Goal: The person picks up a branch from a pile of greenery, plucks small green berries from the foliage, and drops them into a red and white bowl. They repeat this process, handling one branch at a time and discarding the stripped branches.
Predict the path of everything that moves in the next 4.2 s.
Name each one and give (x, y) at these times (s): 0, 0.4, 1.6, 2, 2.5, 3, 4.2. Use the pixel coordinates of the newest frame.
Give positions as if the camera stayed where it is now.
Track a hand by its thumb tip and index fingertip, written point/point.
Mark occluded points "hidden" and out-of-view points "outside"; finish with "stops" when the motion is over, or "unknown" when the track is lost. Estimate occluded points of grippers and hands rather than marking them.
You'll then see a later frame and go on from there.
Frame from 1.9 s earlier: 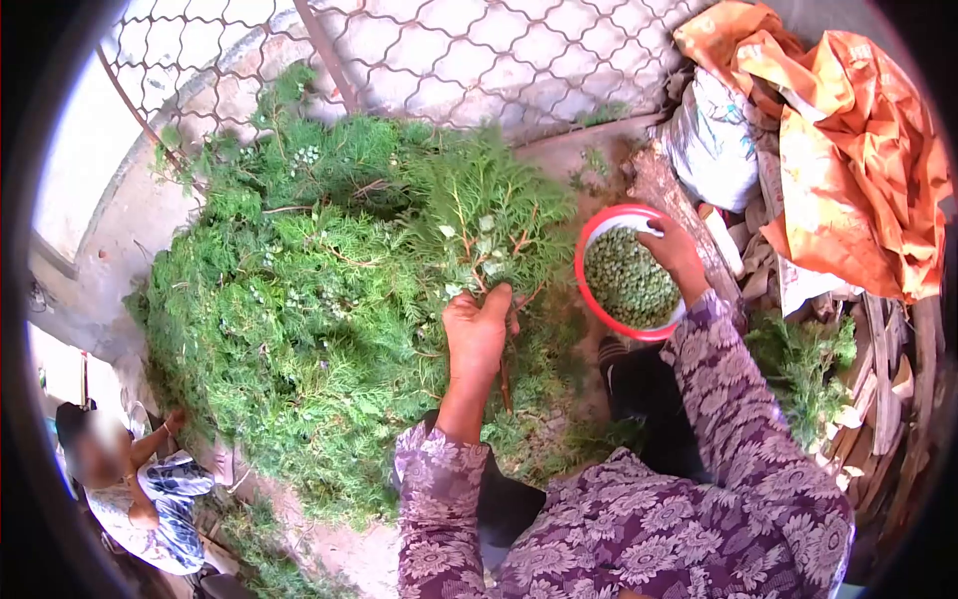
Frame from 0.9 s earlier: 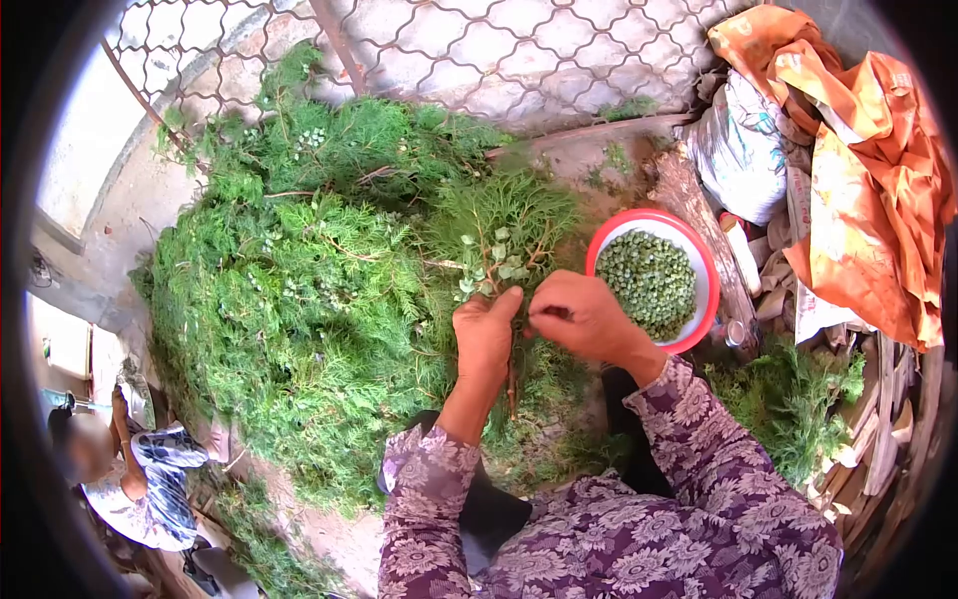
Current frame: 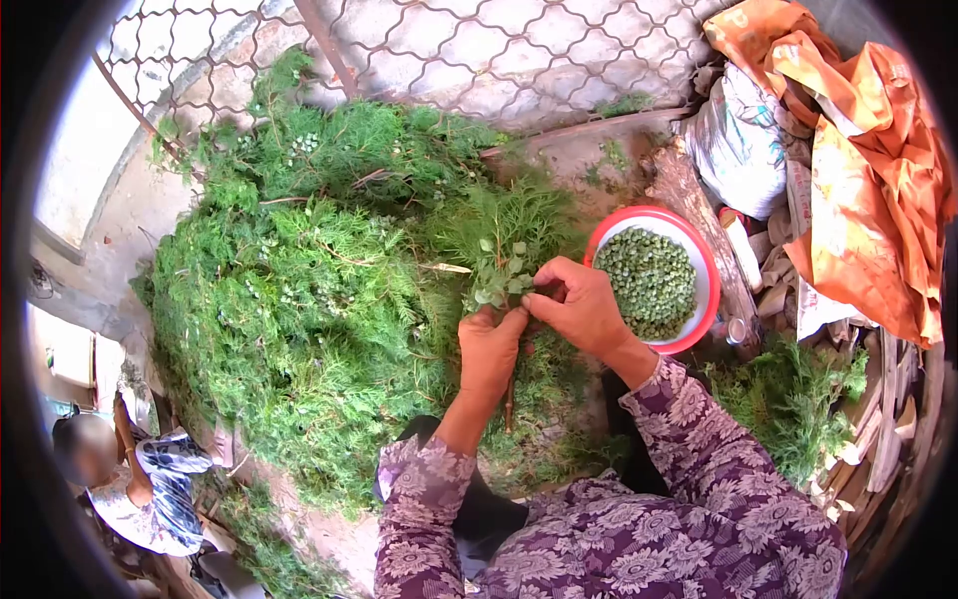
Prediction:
green conifer branch with berries: (503, 262) (504, 266) (522, 273) (520, 274) (517, 277) (525, 273) (535, 284)
left hand: (525, 307)/(528, 303) (522, 309)/(528, 309) (538, 322)/(544, 325) (535, 325)/(544, 325) (527, 326)/(536, 328) (533, 323)/(540, 326) (544, 334)/(551, 335)
right hand: (532, 301)/(539, 290) (546, 292)/(547, 273) (528, 314)/(548, 290) (540, 301)/(544, 290) (610, 241)/(597, 252) (650, 236)/(653, 214) (564, 298)/(562, 285)

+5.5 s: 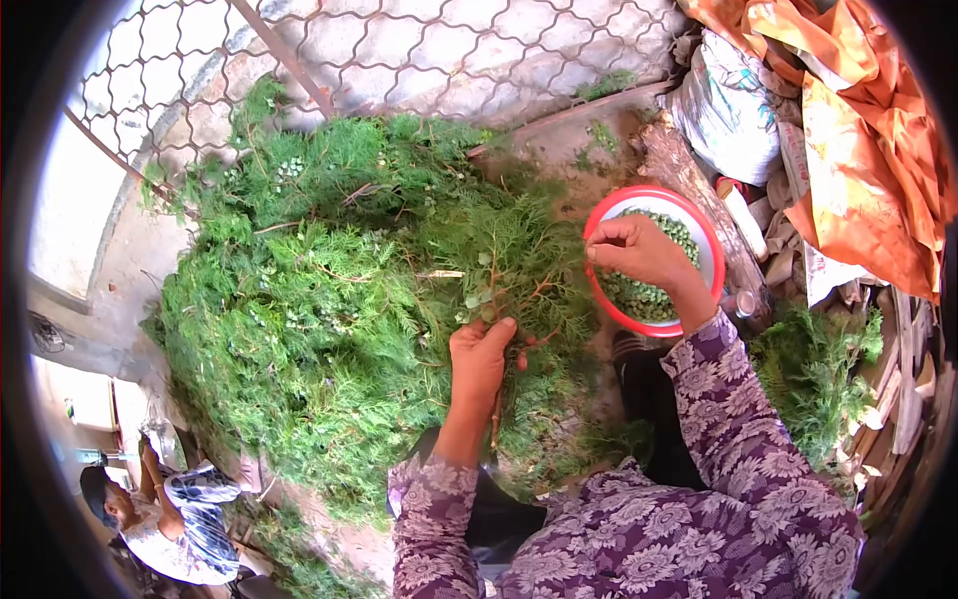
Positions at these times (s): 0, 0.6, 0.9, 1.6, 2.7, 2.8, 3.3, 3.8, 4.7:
green conifer branch with berries: (501, 274) (503, 258) (503, 254) (503, 259) (506, 266) stops
left hand: (512, 318)/(519, 318) (506, 308)/(517, 316) (507, 313)/(515, 312) (502, 312)/(509, 314) (515, 313)/(521, 298) (516, 314)/(524, 307) (527, 322)/(537, 319) (514, 324)/(522, 315) (506, 318)/(514, 313)
right hand: (593, 253)/(594, 260) (556, 275)/(554, 261) (550, 276)/(550, 265) (625, 218)/(623, 205) (545, 274)/(530, 258) (530, 294)/(516, 273) (529, 297)/(523, 286) (526, 298)/(517, 290) (517, 305)/(525, 316)

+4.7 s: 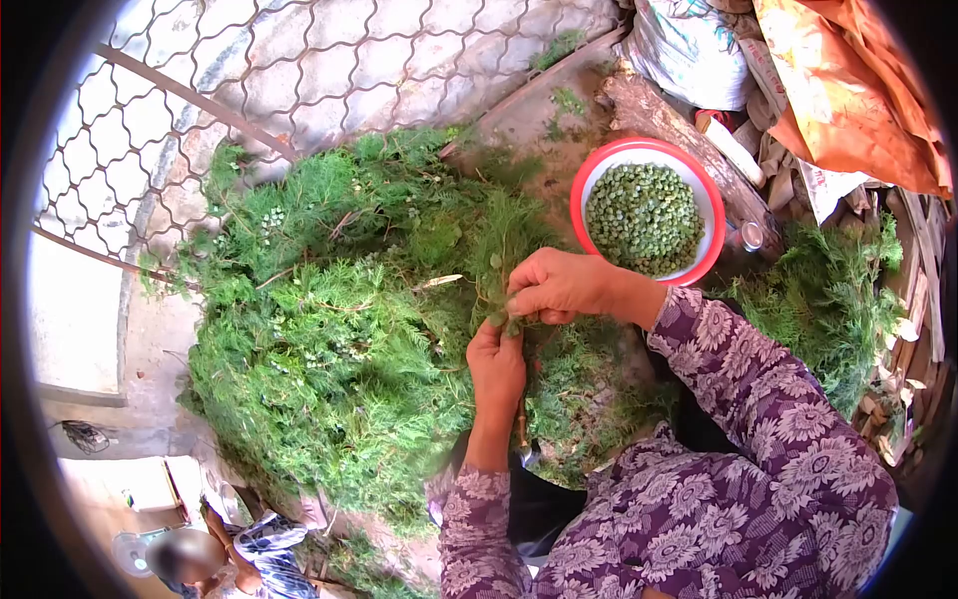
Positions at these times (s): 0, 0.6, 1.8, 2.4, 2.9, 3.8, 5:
green conifer branch with berries: (498, 270) (488, 272) (470, 275) (476, 261) (472, 267) (459, 272) (508, 238)
left hand: (515, 318)/(523, 310) (506, 324)/(508, 308) (474, 320)/(479, 328) (501, 328)/(489, 300) (489, 333)/(475, 302) (423, 317)/(437, 324) (482, 322)/(497, 299)
right hand: (515, 308)/(529, 315) (505, 320)/(512, 321) (518, 369)/(501, 368) (489, 312)/(502, 325) (510, 319)/(505, 321) (574, 236)/(576, 225) (529, 244)/(519, 223)

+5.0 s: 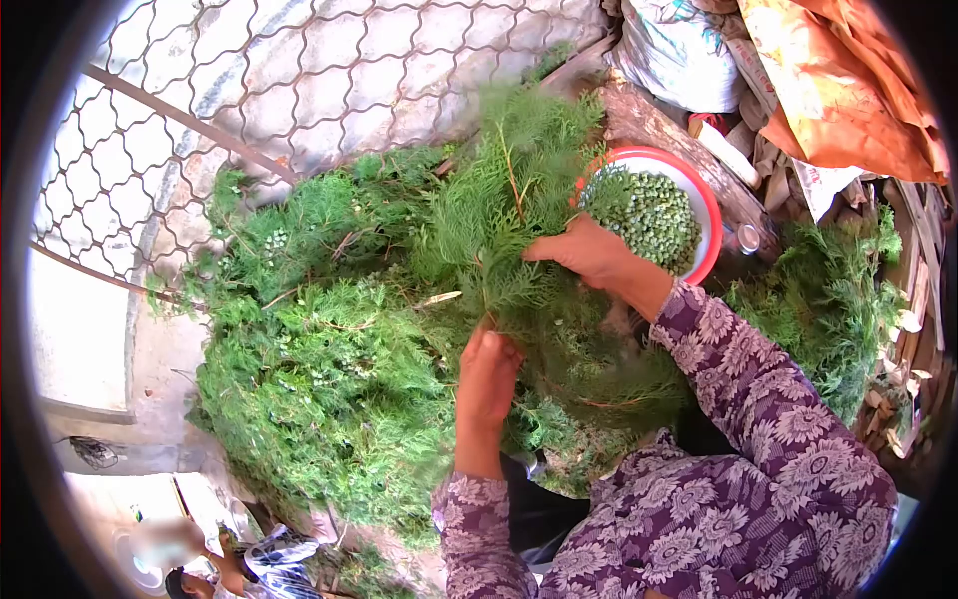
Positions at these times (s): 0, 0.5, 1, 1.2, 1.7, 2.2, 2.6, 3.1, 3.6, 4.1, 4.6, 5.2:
green conifer branch with berries: (509, 255) (483, 290) (443, 300) (454, 295) (470, 291) (436, 307) (435, 304) (441, 304) (432, 307) (436, 304) (422, 309) (440, 300)
left hand: (488, 336)/(502, 313) (483, 320)/(488, 320) (448, 332)/(452, 328) (472, 333)/(478, 330) (471, 329)/(473, 335) (443, 338)/(464, 328) (448, 339)/(468, 325) (458, 338)/(480, 322) (450, 338)/(469, 324) (459, 338)/(480, 320) (445, 343)/(466, 326) (463, 337)/(486, 328)
right hand: (529, 259)/(520, 239) (502, 283)/(498, 275) (507, 305)/(509, 298) (495, 334)/(494, 313) (517, 321)/(522, 305) (526, 256)/(527, 260) (499, 298)/(502, 290) (517, 254)/(523, 260) (502, 314)/(501, 304) (499, 300)/(503, 307) (507, 279)/(500, 281) (497, 288)/(506, 294)

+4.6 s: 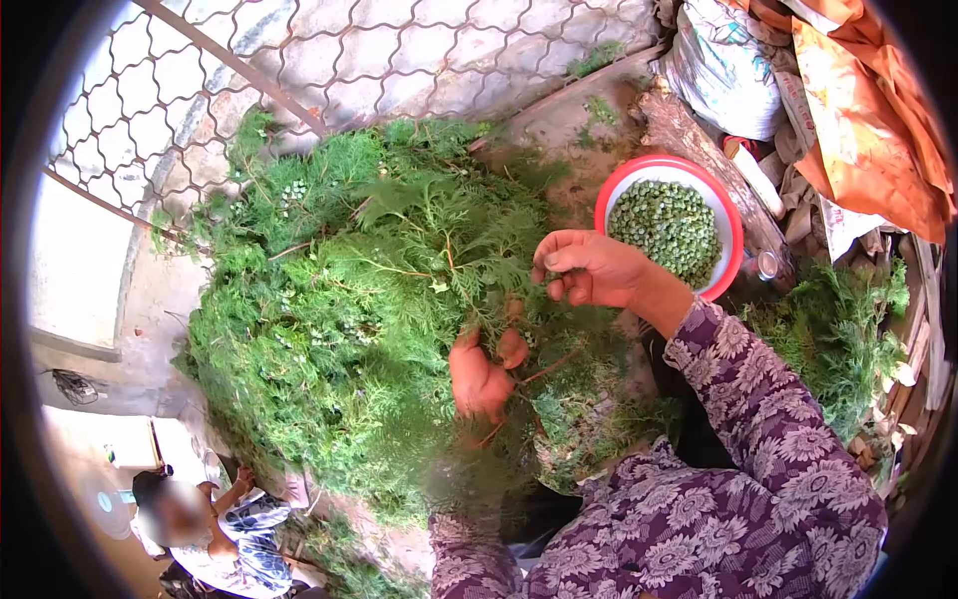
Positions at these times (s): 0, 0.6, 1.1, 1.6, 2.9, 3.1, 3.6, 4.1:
green conifer branch with berries: (452, 277) (473, 270) (463, 276) (486, 271) (504, 276) (499, 275) (496, 280) (515, 269)
left hand: (471, 316)/(495, 301) (492, 312)/(516, 306) (482, 315)/(507, 305) (500, 310)/(523, 304) (509, 310)/(530, 305) (505, 309)/(522, 304) (502, 321)/(526, 317) (516, 307)/(537, 304)
right hand: (551, 257)/(544, 258) (540, 265)/(546, 273) (601, 187)/(597, 186) (576, 240)/(569, 227) (548, 304)/(543, 279) (543, 298)/(538, 278) (627, 169)/(625, 170) (561, 278)/(553, 266)

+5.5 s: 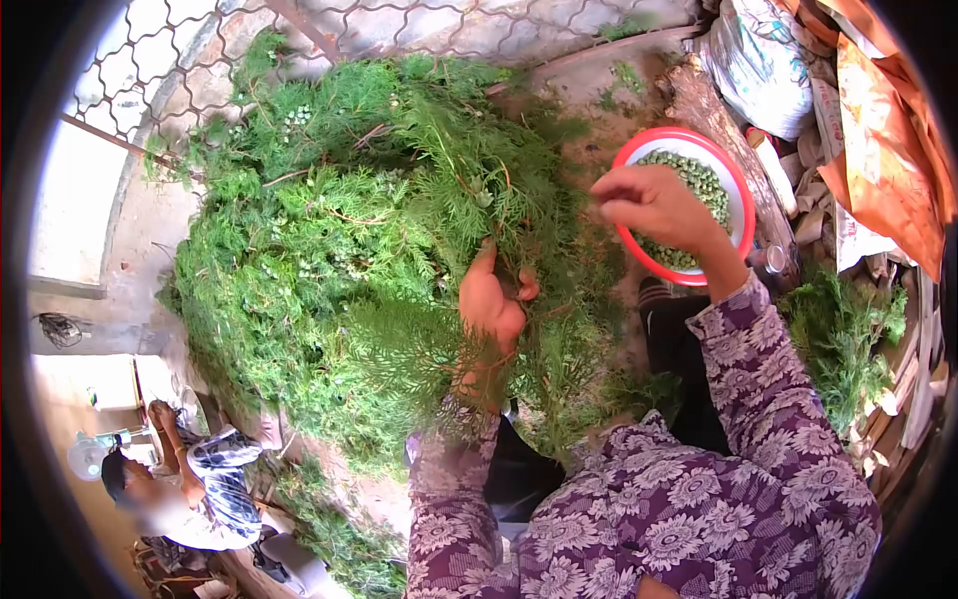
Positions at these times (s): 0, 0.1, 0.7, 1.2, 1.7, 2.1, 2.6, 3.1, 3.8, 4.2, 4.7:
green conifer branch with berries: (486, 213) (491, 212) (482, 217) (465, 213) (507, 203) (532, 212) (540, 212) (538, 210) (538, 217) (539, 211) (550, 206)
left hand: (487, 243)/(508, 240) (489, 243)/(511, 239) (478, 251)/(506, 229) (463, 253)/(493, 231) (507, 252)/(523, 249) (530, 256)/(535, 257) (513, 248)/(522, 266) (512, 243)/(524, 266) (507, 246)/(517, 266) (499, 247)/(533, 258) (495, 247)/(526, 257)
right hand: (620, 194)/(613, 180) (600, 214)/(595, 205) (606, 213)/(599, 208) (606, 271)/(593, 259) (605, 187)/(597, 176) (595, 202)/(591, 189) (584, 234)/(581, 192) (582, 214)/(577, 213) (579, 235)/(574, 207) (581, 213)/(576, 218) (606, 204)/(590, 217)

